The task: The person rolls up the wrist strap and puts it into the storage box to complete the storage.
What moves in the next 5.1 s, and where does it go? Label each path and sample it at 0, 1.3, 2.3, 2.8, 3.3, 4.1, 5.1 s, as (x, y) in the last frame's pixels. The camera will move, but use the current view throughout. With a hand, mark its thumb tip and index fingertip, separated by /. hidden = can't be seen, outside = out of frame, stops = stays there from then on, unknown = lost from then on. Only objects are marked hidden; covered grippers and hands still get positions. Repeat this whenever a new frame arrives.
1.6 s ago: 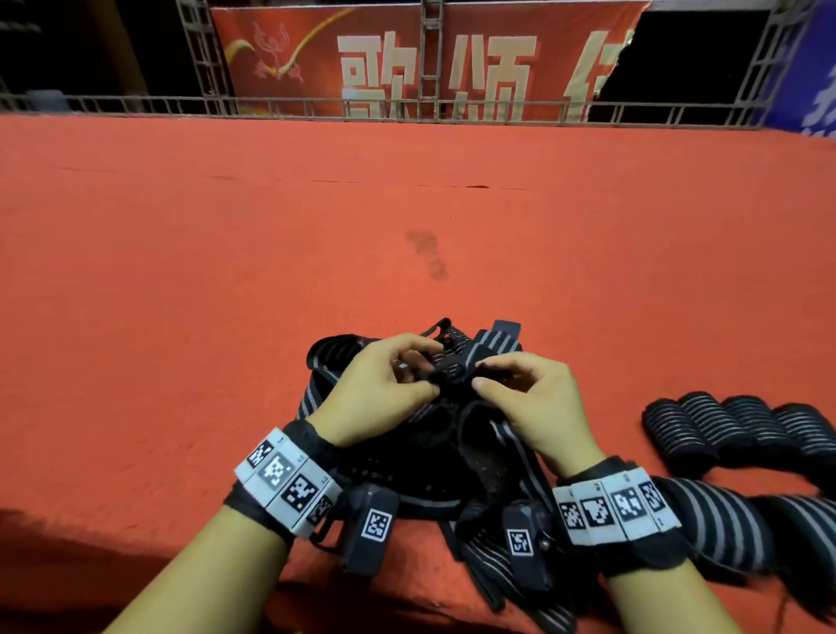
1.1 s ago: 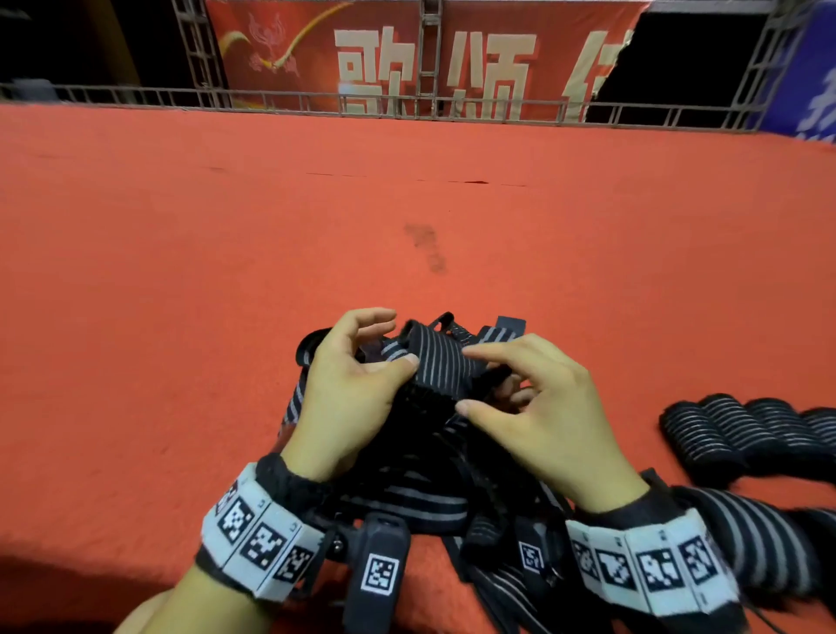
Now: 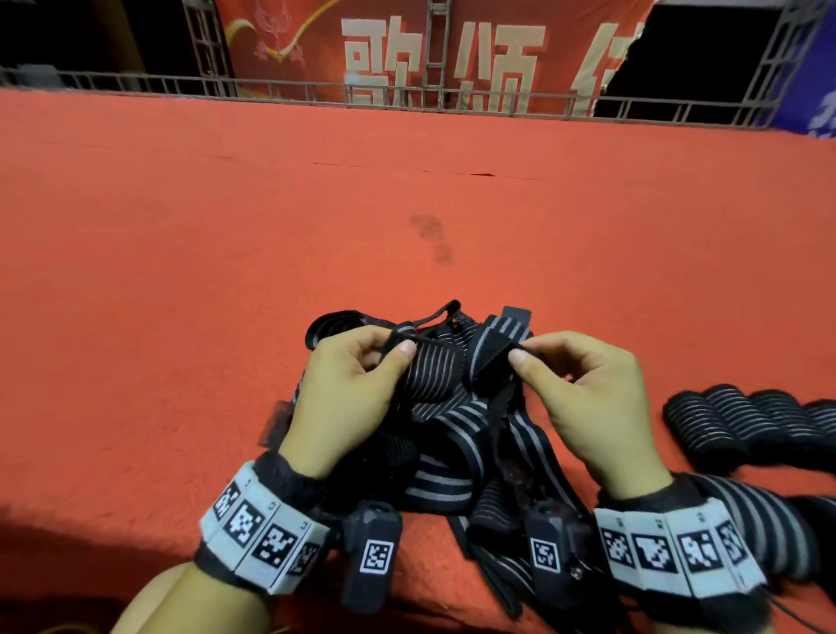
black wrist strap with thin stripes: (434, 369) (439, 370) (445, 354) (450, 397) (500, 373) (438, 357) (454, 382)
left hand: (406, 342)/(416, 348) (387, 341)/(398, 330) (370, 333)/(362, 328) (469, 378)/(452, 350) (377, 386)/(397, 363) (402, 318)/(418, 317) (436, 343)/(459, 329)
right hand: (514, 354)/(516, 356) (524, 341)/(531, 338) (546, 356)/(555, 356) (481, 394)/(490, 390) (566, 338)/(582, 340) (496, 353)/(512, 353) (470, 359)/(478, 361)

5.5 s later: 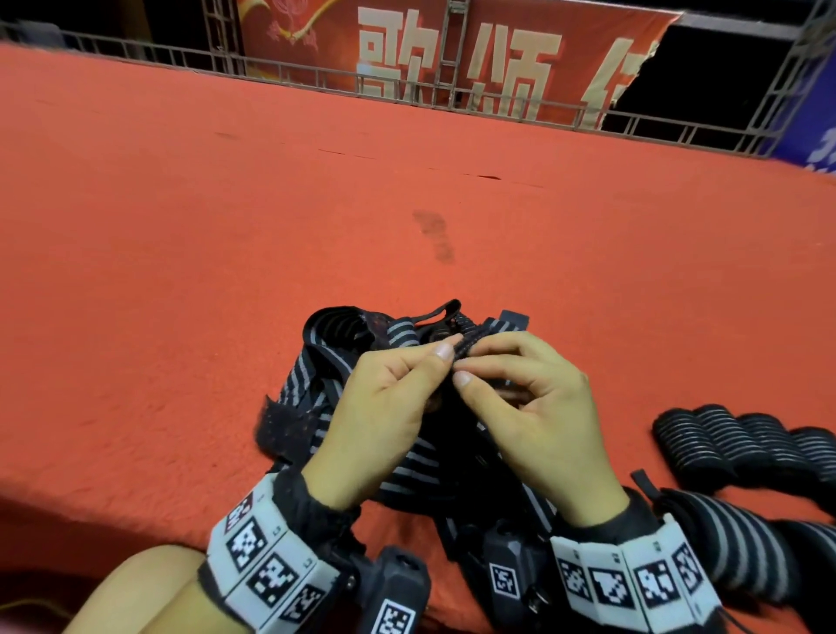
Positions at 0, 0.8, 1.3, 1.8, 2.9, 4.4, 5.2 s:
black wrist strap with thin stripes: (452, 392) (511, 312) (499, 235) (515, 246) (492, 197) (512, 46) (555, 15)
left hand: (448, 349)/(479, 353) (459, 267)/(475, 262) (461, 252)/(481, 235) (429, 203)/(428, 216) (452, 209)/(465, 194) (409, 272)/(412, 261) (415, 267)/(403, 202)
right hand: (460, 377)/(453, 373) (571, 228)/(561, 224) (607, 142)/(602, 130) (637, 139)/(619, 116) outside/(581, 20) outside outside

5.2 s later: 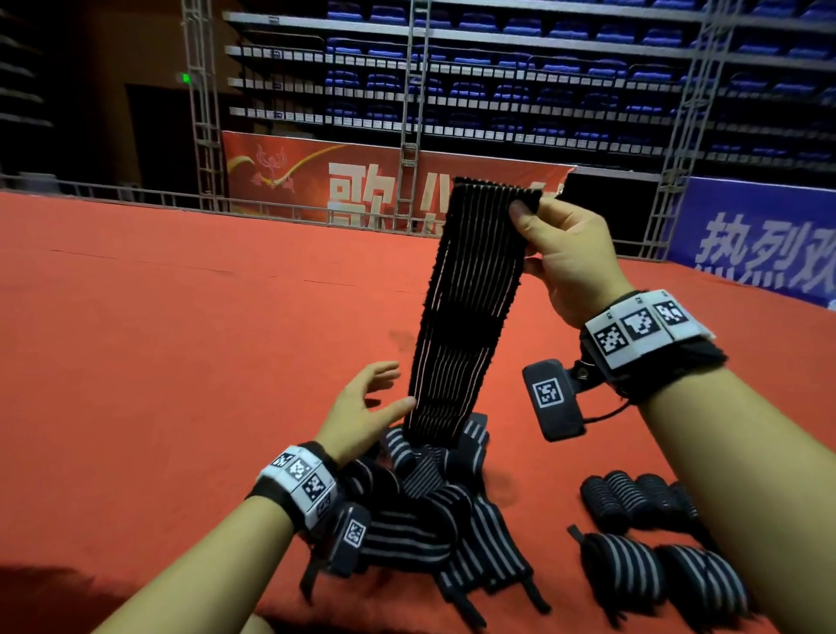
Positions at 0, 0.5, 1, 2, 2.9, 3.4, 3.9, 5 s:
black wrist strap with thin stripes: (464, 314) (460, 344) (453, 365) (452, 458) (450, 463) (452, 463) (444, 456) (441, 463)
left hand: (412, 401)/(401, 363) (427, 407)/(442, 402) (445, 336)/(441, 318) (446, 445)/(450, 438) (444, 458)/(447, 447) (444, 438)/(449, 441) (432, 451)/(436, 427) (436, 448)/(439, 446)
right hand: (512, 210)/(501, 207) (501, 230)/(495, 230) (477, 301)/(476, 292) (463, 452)/(465, 441) (463, 459)/(461, 446) (463, 460)/(466, 441) (455, 451)/(454, 437) (456, 471)/(452, 446)

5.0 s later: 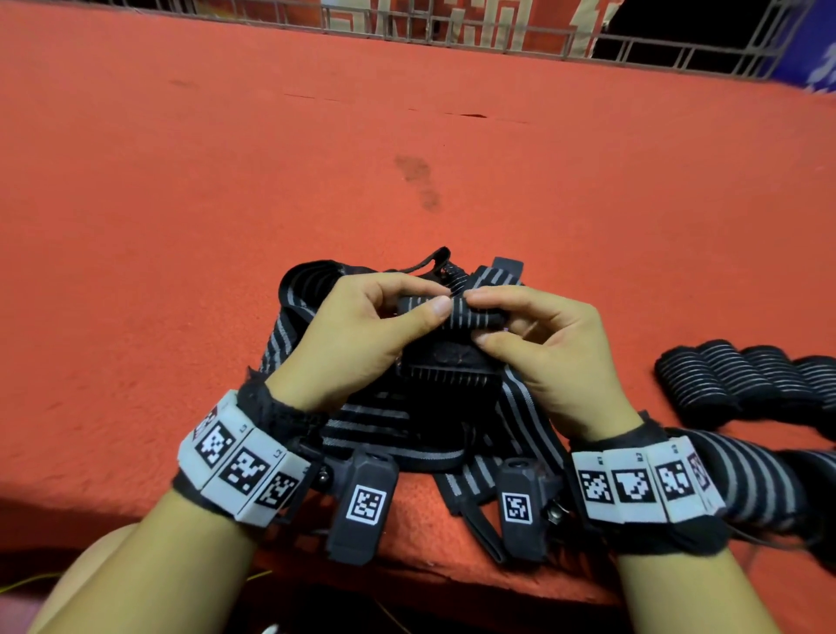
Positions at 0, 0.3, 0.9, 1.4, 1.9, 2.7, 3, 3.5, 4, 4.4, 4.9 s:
black wrist strap with thin stripes: (452, 327) (449, 322) (451, 327) (454, 328) (464, 323) (471, 306) (467, 300) (462, 302) (464, 304) (459, 292) (524, 299)
left hand: (443, 303)/(450, 299) (442, 317)/(446, 286) (445, 320)/(449, 294) (445, 301)/(448, 289) (461, 302)/(461, 303) (446, 289)/(454, 270) (438, 312)/(446, 271) (438, 320)/(441, 249) (434, 282)/(449, 258) (447, 327)/(440, 287) (514, 305)/(509, 299)
right hand: (477, 340)/(473, 300) (476, 317)/(474, 294) (477, 308)/(473, 294) (477, 340)/(482, 291) (485, 329)/(494, 293) (489, 325)/(501, 281) (487, 305)/(489, 277) (483, 311)/(489, 285) (480, 326)/(498, 281) (485, 325)/(506, 286) (543, 306)/(551, 288)

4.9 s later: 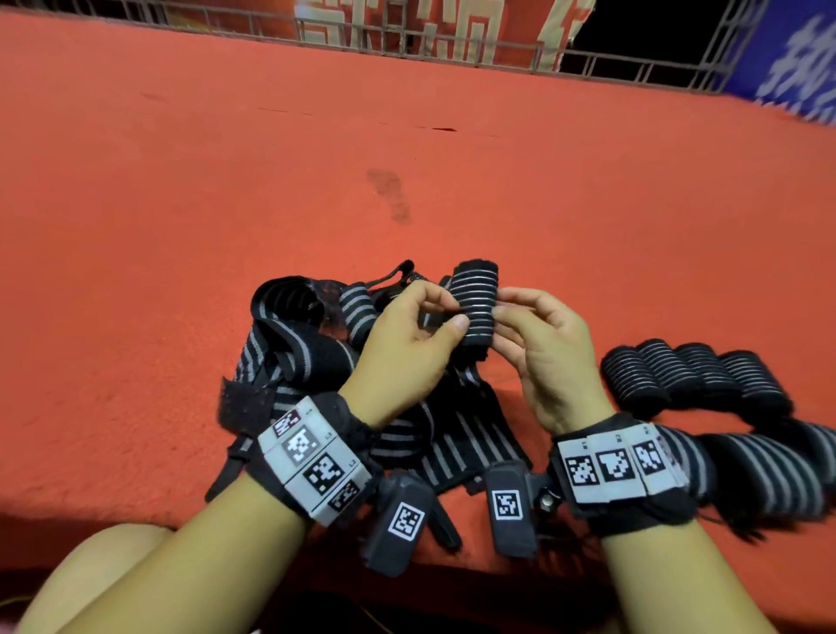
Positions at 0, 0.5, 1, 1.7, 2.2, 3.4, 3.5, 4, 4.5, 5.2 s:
black wrist strap with thin stripes: (473, 307) (582, 346) (585, 376) (580, 374) stops
black wrist strap with wide grey stripes: (430, 289) (430, 289) (430, 289) (430, 289) (423, 405) (451, 409) (449, 387) (387, 308) (380, 283) (457, 228)
left hand: (462, 314)/(457, 308) (564, 367)/(560, 336) (565, 402)/(592, 390) (468, 415)/(466, 371) (377, 404)/(397, 375) (450, 400)/(469, 376) (439, 392)/(460, 365) (346, 321)/(372, 297) (346, 317)/(363, 285) (462, 191)/(462, 164)
right hand: (489, 313)/(495, 297) (581, 347)/(597, 323) (592, 393)/(589, 355) (511, 368)/(511, 340) (479, 426)/(479, 383) (482, 359)/(497, 340) (475, 334)/(491, 323) (460, 301)/(472, 307) (484, 298)/(482, 261) (517, 195)/(523, 171)

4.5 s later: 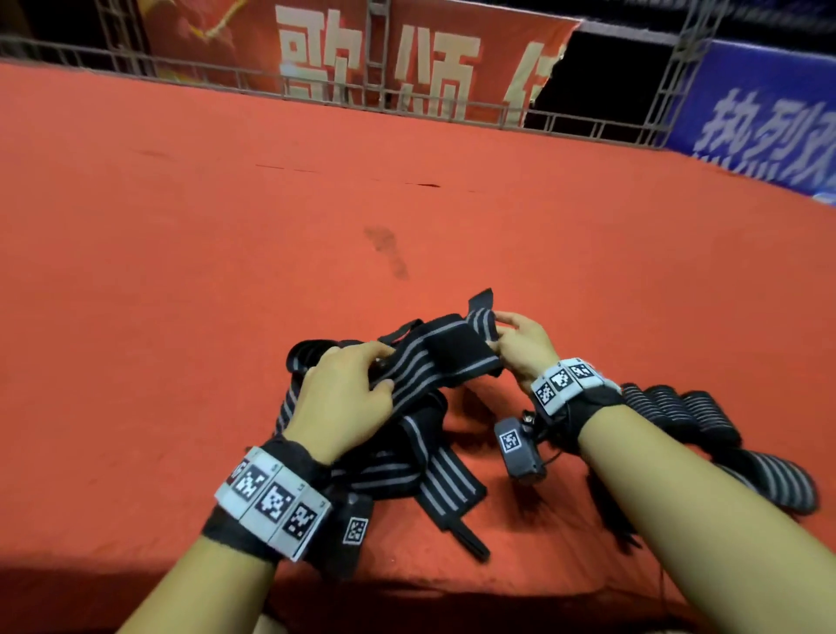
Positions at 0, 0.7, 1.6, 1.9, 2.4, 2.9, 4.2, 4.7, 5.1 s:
black wrist strap with wide grey stripes: (425, 359) (488, 342) (474, 287) (415, 213) (397, 189) (455, 222) (187, 394) (181, 408) (181, 408)
black wrist strap with wide grey stripes: (327, 403) (327, 403) (327, 403) (327, 403) (327, 403) (327, 403) (327, 403) (341, 414) (352, 418)
left hand: (389, 382)/(397, 353) (490, 295)/(487, 272) (486, 195)/(492, 185) (428, 292)/(422, 266) (313, 372)/(311, 380) (334, 420)/(310, 424) (170, 415)/(177, 385) (322, 402)/(296, 344) (324, 369)/(341, 360)
right hand: (489, 355)/(485, 322) (531, 299)/(534, 282) (506, 227)/(504, 198) (488, 63)/(485, 50) outside outside (349, 314)/(342, 300) (368, 432)/(361, 395) (381, 448)/(368, 396)

